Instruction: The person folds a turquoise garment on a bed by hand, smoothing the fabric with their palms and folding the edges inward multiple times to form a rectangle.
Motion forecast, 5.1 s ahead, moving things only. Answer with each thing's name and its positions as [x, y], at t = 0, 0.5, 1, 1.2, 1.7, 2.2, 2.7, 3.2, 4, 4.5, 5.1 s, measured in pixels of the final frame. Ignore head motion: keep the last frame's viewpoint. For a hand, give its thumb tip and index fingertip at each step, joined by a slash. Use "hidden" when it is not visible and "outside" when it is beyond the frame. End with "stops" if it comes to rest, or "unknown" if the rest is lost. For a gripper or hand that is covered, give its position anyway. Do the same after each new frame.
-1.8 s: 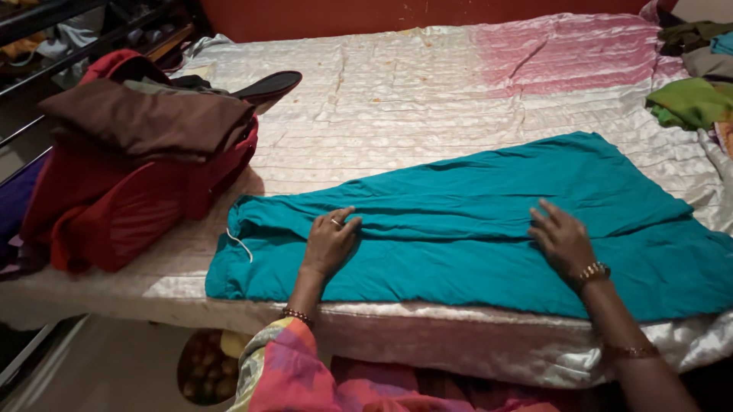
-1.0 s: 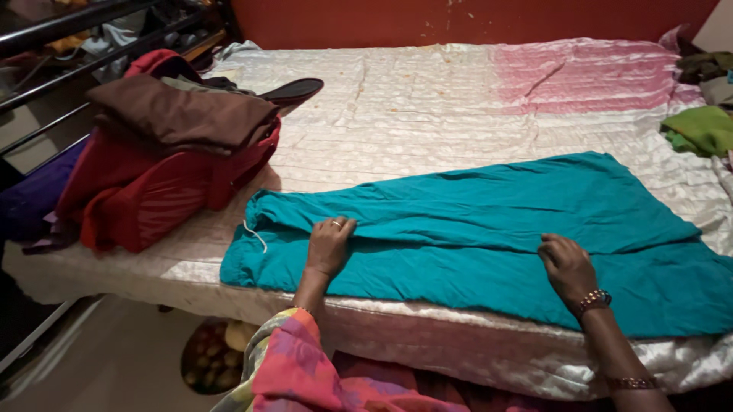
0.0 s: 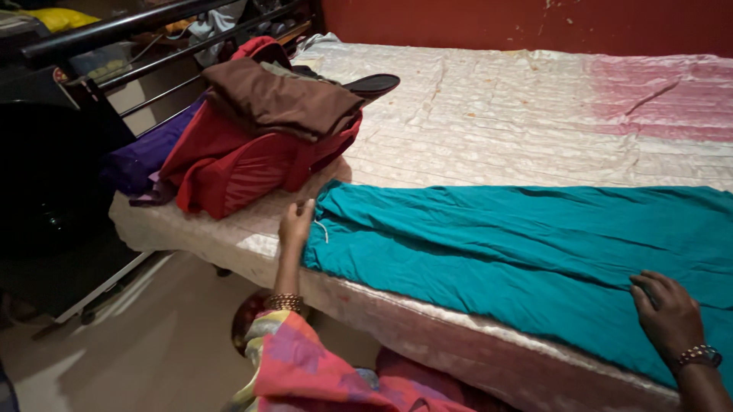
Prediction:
turquoise garment: [527, 257] [512, 259] [519, 259] [526, 261] [522, 261] [545, 268] [543, 268] [553, 265] [551, 250] [526, 251] [555, 251]
left hand: [311, 205]/[300, 205] [300, 208]/[293, 192] [333, 182]/[326, 180] [332, 185]/[328, 187] [309, 185]/[311, 192] [313, 196]/[305, 195] [419, 235]/[407, 213] [420, 230]/[413, 201] [428, 241]/[438, 240] [427, 240]/[440, 239] [560, 270]/[569, 245]
right hand: [634, 288]/[636, 280] [635, 286]/[638, 282] [633, 288]/[636, 281] [634, 291]/[636, 284] [632, 292]/[633, 285] [635, 292]/[633, 283] [633, 291]/[632, 283] [628, 282]/[628, 274] [484, 232]/[491, 214] [542, 228]/[562, 213] [683, 263]/[714, 253]

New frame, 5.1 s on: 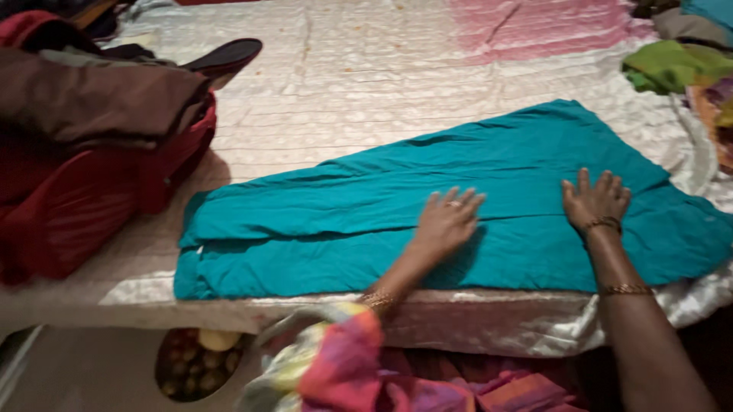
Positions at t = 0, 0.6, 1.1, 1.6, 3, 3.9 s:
turquoise garment: [464, 200] [452, 220] [462, 219] [452, 222] [450, 215] [435, 209]
left hand: [470, 222]/[474, 195] [262, 210]/[243, 197] [400, 190]/[381, 163] [319, 189]/[296, 177] [291, 185]/[274, 175] [298, 181]/[282, 174]
right hand: [565, 183]/[586, 168] [577, 191]/[599, 175] [578, 188]/[600, 172] [575, 187]/[597, 172] [519, 129]/[533, 113] [482, 162]/[495, 142]

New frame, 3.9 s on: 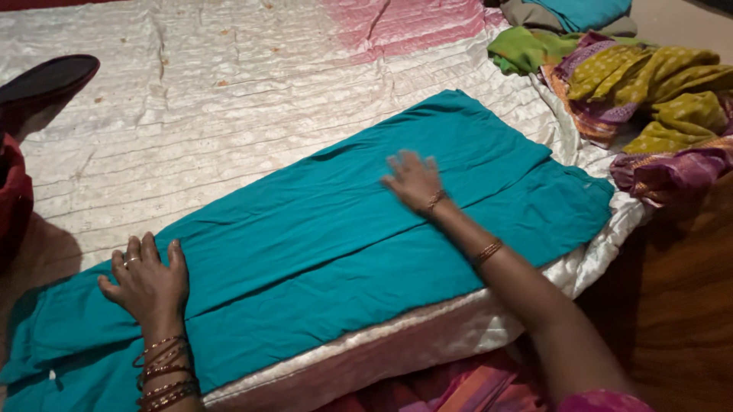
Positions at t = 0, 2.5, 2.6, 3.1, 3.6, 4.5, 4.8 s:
turquoise garment: [349, 240] [383, 237] [392, 226] [443, 207] [436, 212] [368, 239] [362, 243]
left hand: [173, 243]/[149, 239] [81, 293]/[98, 271] [134, 258]/[112, 234] [404, 164]/[365, 138] [334, 220]/[294, 192] [282, 257]/[252, 227] [289, 255]/[257, 227]
right hand: [386, 181]/[394, 157] [505, 190]/[523, 170] [503, 190]/[523, 171] [500, 199]/[514, 175] [507, 209]/[520, 181] [413, 160]/[419, 146] [430, 161]/[434, 153]

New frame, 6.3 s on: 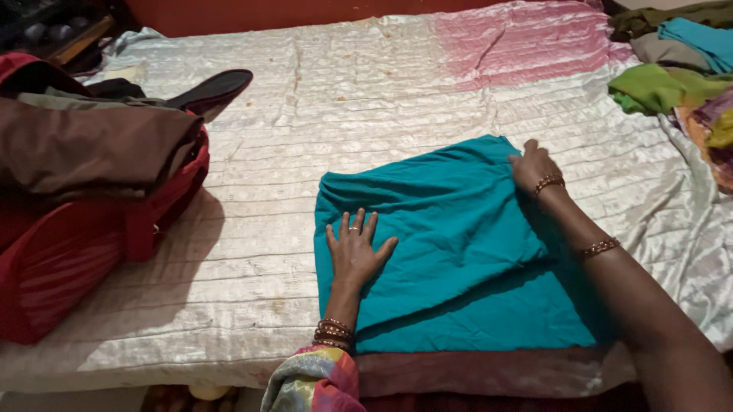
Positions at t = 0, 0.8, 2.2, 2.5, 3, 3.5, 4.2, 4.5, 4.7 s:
turquoise garment: [452, 250] [462, 264] [468, 254] [464, 259] [466, 259] [459, 244] [454, 246] [463, 257] [462, 256]
left hand: [396, 240]/[374, 212] [390, 220]/[366, 199] [370, 182]/[355, 169] [385, 203]/[370, 181] [352, 195]/[329, 177] [387, 229]/[374, 205] [354, 287]/[351, 250] [340, 361]/[342, 312] [370, 358]/[374, 313]
right hand: [514, 159]/[530, 151] [443, 222]/[442, 198] [486, 199]/[489, 176] [485, 200]/[488, 177] [481, 195]/[484, 173] [404, 258]/[404, 222] [599, 257]/[601, 229] [579, 343]/[572, 291] [553, 348]/[527, 303]

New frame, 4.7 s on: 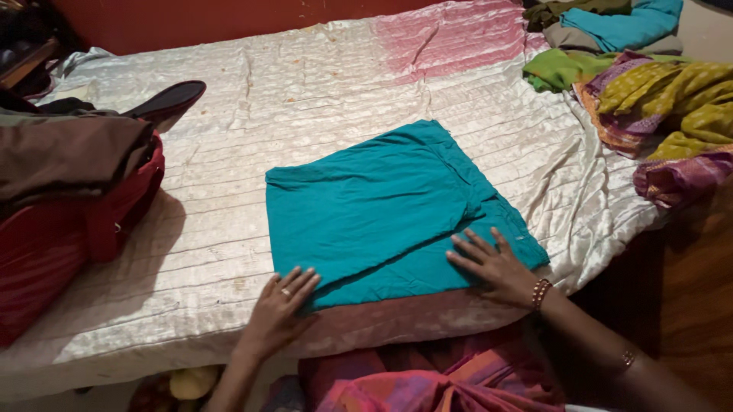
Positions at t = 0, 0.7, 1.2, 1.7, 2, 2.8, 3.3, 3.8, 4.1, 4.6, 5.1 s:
turquoise garment: [389, 220] [387, 215] [378, 229] [365, 209] [365, 214] [380, 213] [367, 211] stops
left hand: [318, 316]/[316, 276] [310, 292]/[327, 271] [256, 295]/[280, 272] [264, 205]/[264, 195] [269, 205]/[262, 196] [329, 243]/[307, 217] [326, 271]/[309, 235] [303, 267]/[309, 242] [358, 234]/[355, 212] [312, 207]/[297, 195] [343, 202]/[315, 183]
right hand: [474, 288]/[448, 253] [483, 244]/[463, 233] [520, 213]/[505, 211] [445, 152]/[438, 145] [445, 164]/[446, 156] [403, 192]/[414, 176] [465, 194]/[475, 197] [491, 197]/[493, 199] [447, 196]/[440, 180] [438, 179]/[444, 161] [454, 176]/[458, 163]

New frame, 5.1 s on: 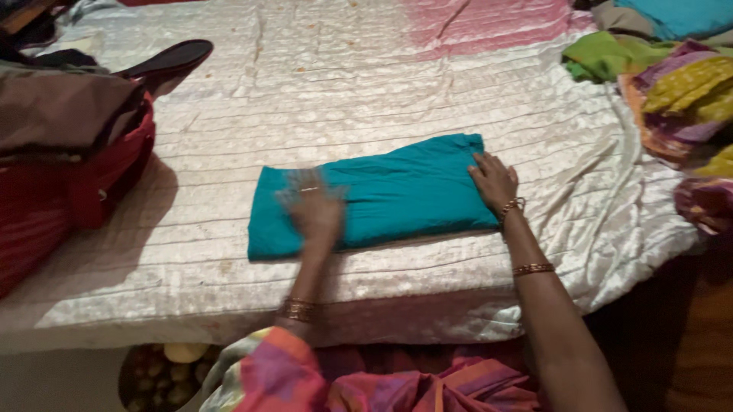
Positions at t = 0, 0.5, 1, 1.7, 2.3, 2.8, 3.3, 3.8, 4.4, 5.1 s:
turquoise garment: [378, 199] [381, 204] [383, 200] [382, 197] [385, 198] [383, 192] [377, 197] [375, 200] [395, 197] [390, 217]
left hand: [348, 188]/[320, 165] [363, 194]/[340, 177] [289, 194]/[271, 182] [285, 192]/[267, 179] [286, 193]/[269, 181] [284, 190]/[266, 176] [285, 192]/[267, 178] [279, 261]/[283, 227] [241, 166]/[235, 150] [351, 198]/[337, 179]
right hand: [470, 169]/[476, 155] [475, 176]/[480, 161] [475, 173]/[479, 159] [315, 204]/[327, 177] [471, 144]/[485, 146] [319, 210]/[327, 186] [487, 183]/[493, 174] [491, 228]/[480, 191] [504, 132]/[503, 119] [422, 189]/[425, 166]

